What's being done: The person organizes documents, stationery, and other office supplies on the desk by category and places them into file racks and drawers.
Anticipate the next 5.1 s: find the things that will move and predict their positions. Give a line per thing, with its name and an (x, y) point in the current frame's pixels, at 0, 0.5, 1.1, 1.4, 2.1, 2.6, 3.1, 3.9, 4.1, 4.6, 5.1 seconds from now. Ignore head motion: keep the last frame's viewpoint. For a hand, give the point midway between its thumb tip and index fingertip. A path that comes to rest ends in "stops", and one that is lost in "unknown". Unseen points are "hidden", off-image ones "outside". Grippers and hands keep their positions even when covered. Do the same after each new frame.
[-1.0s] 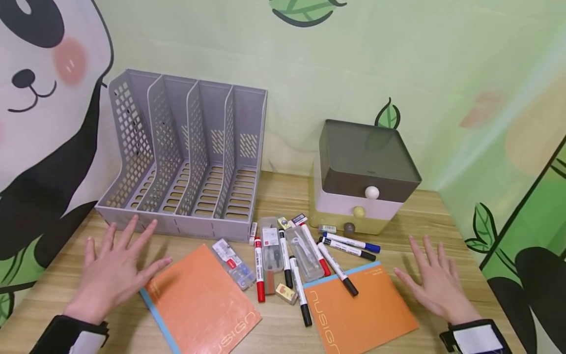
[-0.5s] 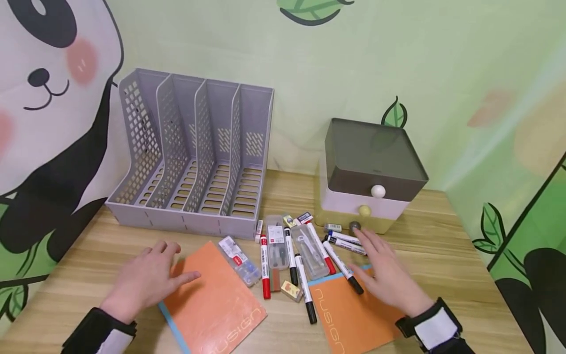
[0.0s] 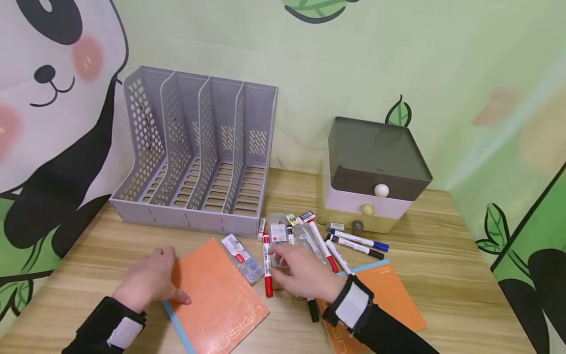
orange notebook with blue spine: (217, 298) (213, 299) (213, 288) (215, 275) (257, 239) (247, 231) (222, 162) (247, 146) (251, 144) (253, 154) (248, 154)
left hand: (186, 270) (182, 282) (184, 264) (195, 236) (246, 235) (242, 223) (215, 180) (246, 164) (252, 163) (253, 176) (246, 180)
right hand: (267, 255) (241, 258) (242, 250) (241, 252) (279, 212) (290, 205) (299, 205) (297, 209) (296, 210) stops

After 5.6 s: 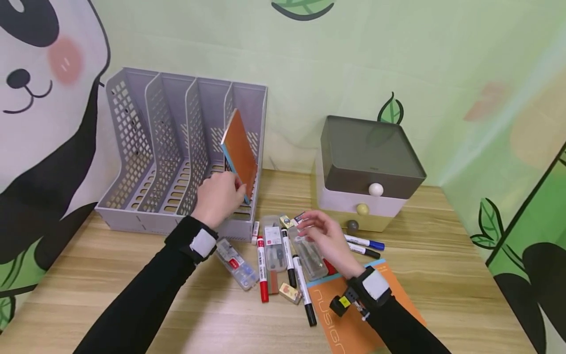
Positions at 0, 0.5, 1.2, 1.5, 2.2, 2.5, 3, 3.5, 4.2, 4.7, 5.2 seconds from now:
orange notebook with blue spine: (363, 311) (363, 311) (363, 311) (363, 311) (362, 311) (363, 309) (361, 308) (348, 289) (332, 238) (328, 247) (318, 249)
white marker with black cap: (337, 263) (337, 263) (339, 261) (343, 257) (346, 251) (348, 250) stops
left hand: (242, 190) (280, 225) (317, 278) (319, 285) (320, 287) (320, 290) (326, 281) (310, 256) (282, 235) (298, 236) (309, 237)
right hand: (300, 219) (334, 238) (340, 266) (343, 261) (355, 247) (355, 245) (362, 233) (368, 217) (354, 224) (352, 219) (337, 208)

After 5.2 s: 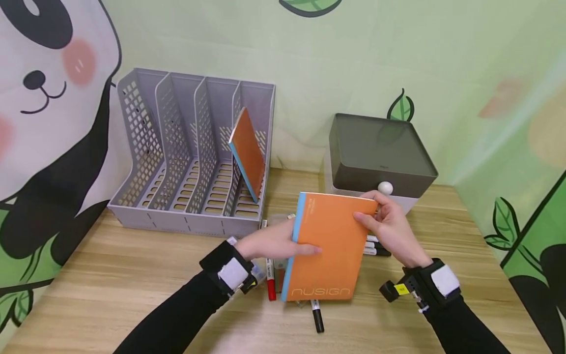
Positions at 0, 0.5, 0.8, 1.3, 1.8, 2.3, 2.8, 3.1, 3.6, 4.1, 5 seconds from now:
orange notebook with blue spine: (327, 247) (312, 236) (284, 208) (235, 164) (229, 149) (222, 147) (238, 135) (249, 139) (255, 156) stops
left hand: (317, 235) (302, 226) (277, 202) (234, 173) (226, 170) (220, 169) (237, 164) (250, 166) (251, 175) (242, 179) (245, 178)
right hand: (345, 207) (347, 197) (345, 200) (338, 204) (332, 208) (325, 210) (322, 211) stops

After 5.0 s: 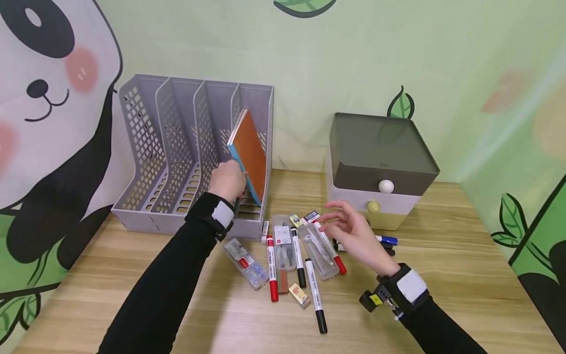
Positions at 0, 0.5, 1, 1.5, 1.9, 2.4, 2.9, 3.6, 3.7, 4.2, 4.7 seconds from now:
dark gray drawer with white knob: (385, 180) (385, 180) (385, 180) (385, 180) (385, 180) (385, 180) (385, 182) (386, 186) (387, 188) stops
left hand: (246, 180) (244, 177) (244, 178) (263, 177) (295, 186) (328, 191) (333, 190) (329, 191) (329, 192) (331, 196) (330, 198)
right hand: (319, 214) (322, 213) (327, 212) (347, 206) (366, 198) (381, 191) (370, 186) (371, 192) (372, 195) (380, 207) (366, 190)

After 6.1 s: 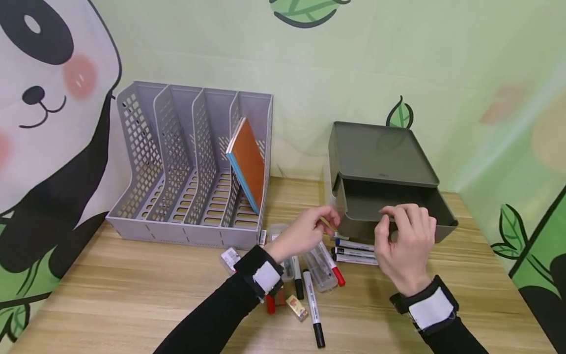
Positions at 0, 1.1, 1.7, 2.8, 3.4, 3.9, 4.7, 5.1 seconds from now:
clear plastic compass case: (319, 267) (317, 261) (314, 260) (314, 258) (312, 255) (312, 256) (336, 230) (364, 201)
left hand: (322, 224) (296, 241) (292, 248) (300, 227) (300, 229) (298, 228) (305, 202) (338, 209)
right hand: (373, 213) (311, 250) (307, 252) (310, 253) (307, 249) (305, 250) (331, 220) (359, 191)

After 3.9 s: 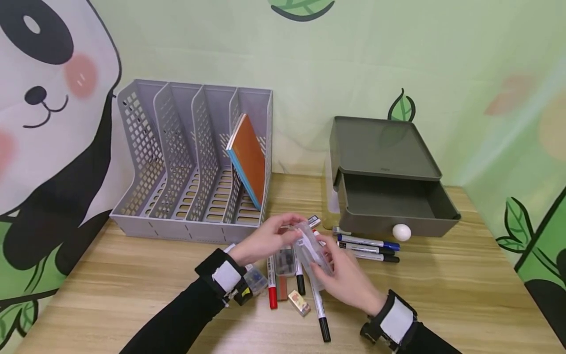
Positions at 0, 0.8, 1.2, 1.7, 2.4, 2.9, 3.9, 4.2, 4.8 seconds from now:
clear plastic compass case: (314, 252) (337, 226) (365, 196) (377, 195) (370, 197) (363, 194) (355, 196) stops
left hand: (299, 224) (306, 198) (339, 205) (343, 210) (340, 210) (340, 213) (340, 213) (334, 211) (303, 222)
right hand: (306, 246) (331, 215) (360, 187) (371, 183) (362, 187) (354, 185) (349, 198) (350, 191) (335, 223)

